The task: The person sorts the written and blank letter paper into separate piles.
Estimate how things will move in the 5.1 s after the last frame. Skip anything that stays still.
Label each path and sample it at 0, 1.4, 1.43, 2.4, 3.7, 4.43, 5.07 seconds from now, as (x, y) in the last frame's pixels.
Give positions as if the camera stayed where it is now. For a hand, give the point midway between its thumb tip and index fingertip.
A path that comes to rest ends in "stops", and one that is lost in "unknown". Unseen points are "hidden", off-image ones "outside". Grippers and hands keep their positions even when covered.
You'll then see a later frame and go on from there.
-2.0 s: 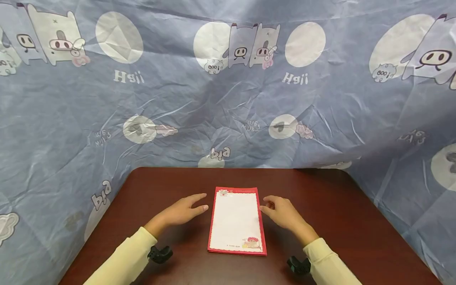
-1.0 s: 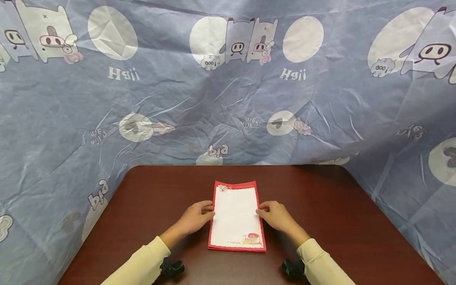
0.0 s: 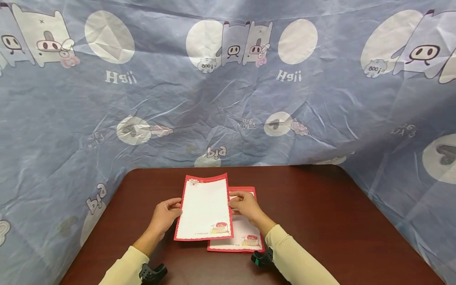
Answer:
red-bordered letter sheet: (205, 208) (178, 217) stops
red-bordered letter sheet: (239, 223) (239, 223) (239, 223) (235, 219) (255, 217) (283, 218) (289, 221)
left hand: (186, 206) (179, 208) (181, 208) (217, 216) (235, 214) (263, 214) (271, 219)
right hand: (233, 200) (224, 207) (226, 207) (261, 213) (282, 206) (311, 210) (319, 213)

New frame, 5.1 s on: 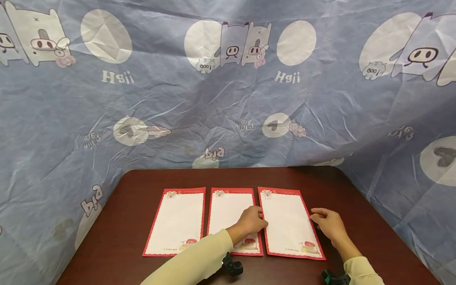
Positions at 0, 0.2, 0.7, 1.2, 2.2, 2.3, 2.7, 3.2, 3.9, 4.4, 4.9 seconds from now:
red-bordered letter sheet: (232, 219) (232, 219) (232, 219) (230, 220) (224, 216) (224, 215) (205, 217) (179, 222) (176, 223) stops
left hand: (269, 221) (269, 222) (241, 209) (216, 210) (210, 209) (209, 209) (190, 209) (164, 215) (159, 213) (182, 209) (208, 212)
right hand: (317, 214) (315, 213) (286, 210) (262, 215) (258, 209) (257, 209) (237, 207) (213, 214) (208, 216) (231, 210) (259, 208)

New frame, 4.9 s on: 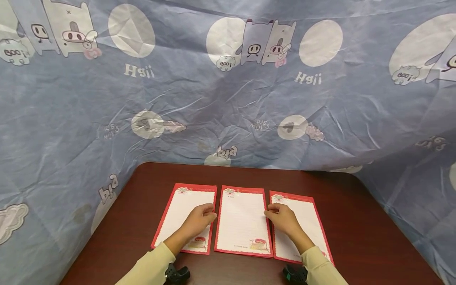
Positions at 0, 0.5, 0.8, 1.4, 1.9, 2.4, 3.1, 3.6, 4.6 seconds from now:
red-bordered letter sheet: (243, 220) (244, 219) (244, 219) (248, 217) (267, 218) (292, 224) (299, 228) stops
left hand: (220, 210) (227, 212) (227, 212) (228, 207) (247, 208) (271, 214) (279, 221) (261, 211) (228, 210)
right hand: (271, 210) (271, 212) (272, 211) (276, 208) (295, 208) (320, 216) (328, 219) (305, 213) (273, 216)

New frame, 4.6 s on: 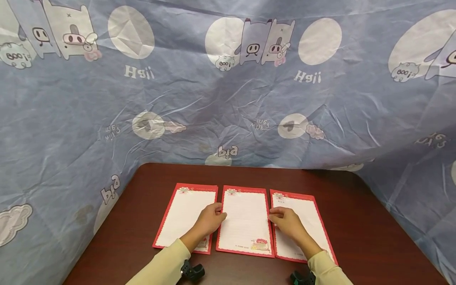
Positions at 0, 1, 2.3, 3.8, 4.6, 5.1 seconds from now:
red-bordered letter sheet: (245, 220) (246, 219) (191, 219) stops
left hand: (229, 210) (226, 208) (173, 208) (226, 208) stops
right hand: (274, 215) (276, 209) (221, 210) (269, 211) (273, 212) (273, 210)

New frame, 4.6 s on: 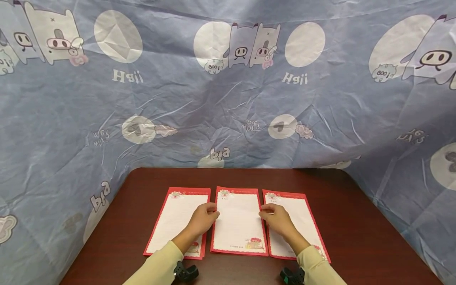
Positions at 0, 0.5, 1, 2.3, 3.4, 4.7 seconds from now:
red-bordered letter sheet: (239, 221) (239, 221) (249, 219) (293, 226) stops
red-bordered letter sheet: hidden hidden (230, 222) (230, 222) (230, 222) (237, 217)
left hand: (223, 210) (220, 209) (230, 207) (274, 216) (229, 206) (218, 205)
right hand: (265, 211) (266, 209) (276, 206) (322, 214) (272, 211) (266, 207)

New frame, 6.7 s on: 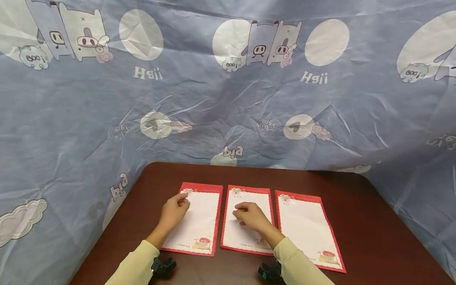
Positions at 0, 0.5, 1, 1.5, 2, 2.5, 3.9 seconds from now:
red-bordered letter sheet: (249, 219) (249, 219) (249, 219) (253, 219) (271, 218) (297, 225) (302, 228)
left hand: (193, 200) (230, 206) (235, 210) (234, 208) (253, 209) (277, 215) (249, 209)
right hand: (239, 211) (274, 212) (276, 215) (280, 211) (300, 211) (325, 218) (287, 213)

